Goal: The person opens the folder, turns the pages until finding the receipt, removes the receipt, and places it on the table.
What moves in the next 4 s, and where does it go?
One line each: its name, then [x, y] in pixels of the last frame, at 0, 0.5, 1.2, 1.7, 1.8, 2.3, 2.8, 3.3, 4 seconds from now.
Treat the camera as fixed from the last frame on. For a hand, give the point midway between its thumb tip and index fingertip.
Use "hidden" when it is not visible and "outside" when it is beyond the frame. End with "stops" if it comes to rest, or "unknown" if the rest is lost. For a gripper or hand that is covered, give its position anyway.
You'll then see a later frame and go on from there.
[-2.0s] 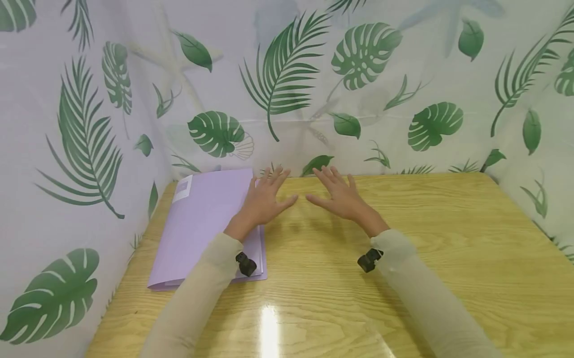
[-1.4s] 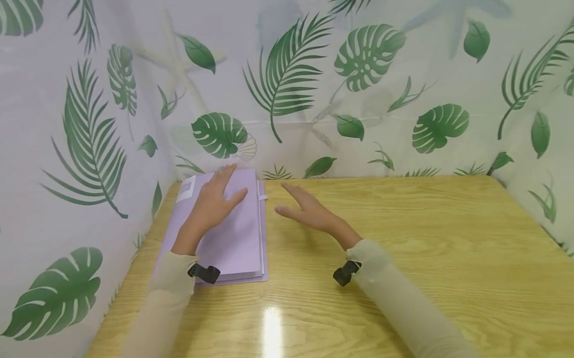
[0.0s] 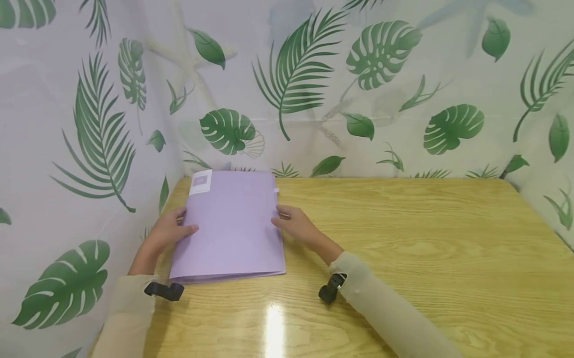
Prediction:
purple folder: [231, 223] [251, 224] [307, 224] [325, 222] stops
left hand: [209, 214] [225, 218] [273, 211] [289, 209] [290, 210] [291, 210] [292, 207] [295, 210] [333, 241]
right hand: [285, 210] [304, 207] [353, 208] [369, 207] [370, 208] [371, 214] [370, 216] [370, 215] [371, 210]

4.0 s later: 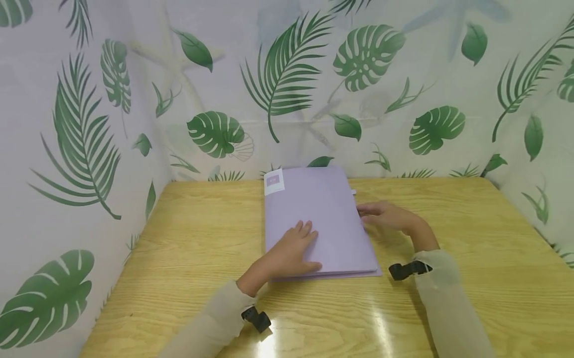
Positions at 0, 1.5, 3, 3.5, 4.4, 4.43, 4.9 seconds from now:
purple folder: [316, 220] [309, 221] [305, 223] [287, 228] [265, 222] stops
left hand: [324, 242] [335, 252] [306, 206] [270, 190] [200, 188] [200, 190] [203, 216]
right hand: [361, 210] [361, 232] stops

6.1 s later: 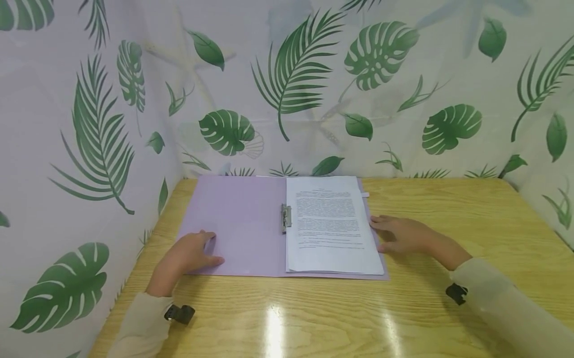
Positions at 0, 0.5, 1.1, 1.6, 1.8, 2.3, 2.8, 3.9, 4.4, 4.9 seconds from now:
left hand: [232, 243] [233, 238] [255, 220] [298, 216] [316, 226] [324, 245] [324, 249] unknown
right hand: [374, 231] [374, 230] [375, 231] [375, 231] [376, 230] [376, 215] [366, 187] stops

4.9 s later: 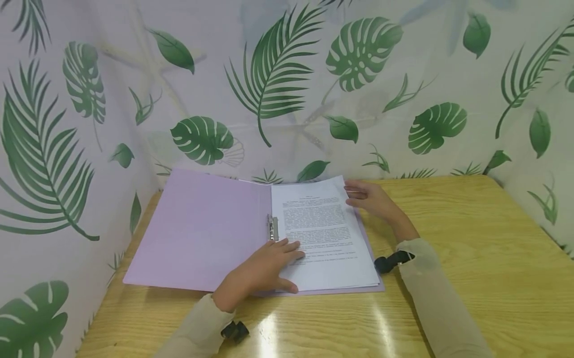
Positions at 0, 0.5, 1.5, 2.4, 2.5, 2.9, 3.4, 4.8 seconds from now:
white page with printed paragraphs: [319, 232] [320, 231] [319, 228] [310, 231] [309, 231] [303, 228] [281, 227] [244, 232]
right hand: [350, 191] [353, 189] [349, 198] [328, 208] [326, 208] [314, 209] [305, 212] [303, 213]

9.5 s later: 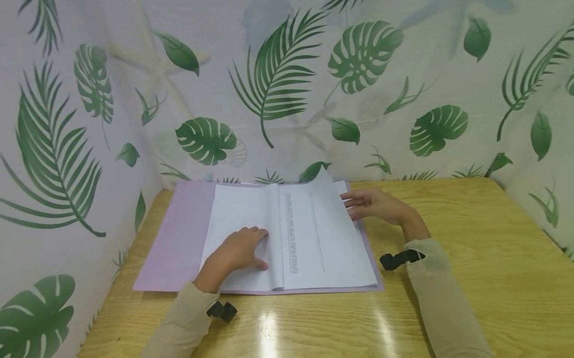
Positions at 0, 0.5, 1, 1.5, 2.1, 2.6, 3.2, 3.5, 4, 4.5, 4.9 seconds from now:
white page with narrow printed strip: [321, 231] [321, 231] [319, 230] [317, 229] [310, 227] [299, 230] [296, 230] [294, 232] [283, 233] [253, 231] [248, 232]
right hand: [349, 204] [350, 205] [344, 206] [336, 203] [320, 207] [312, 212] [310, 215] [308, 215] [303, 215] [307, 209] [327, 196]

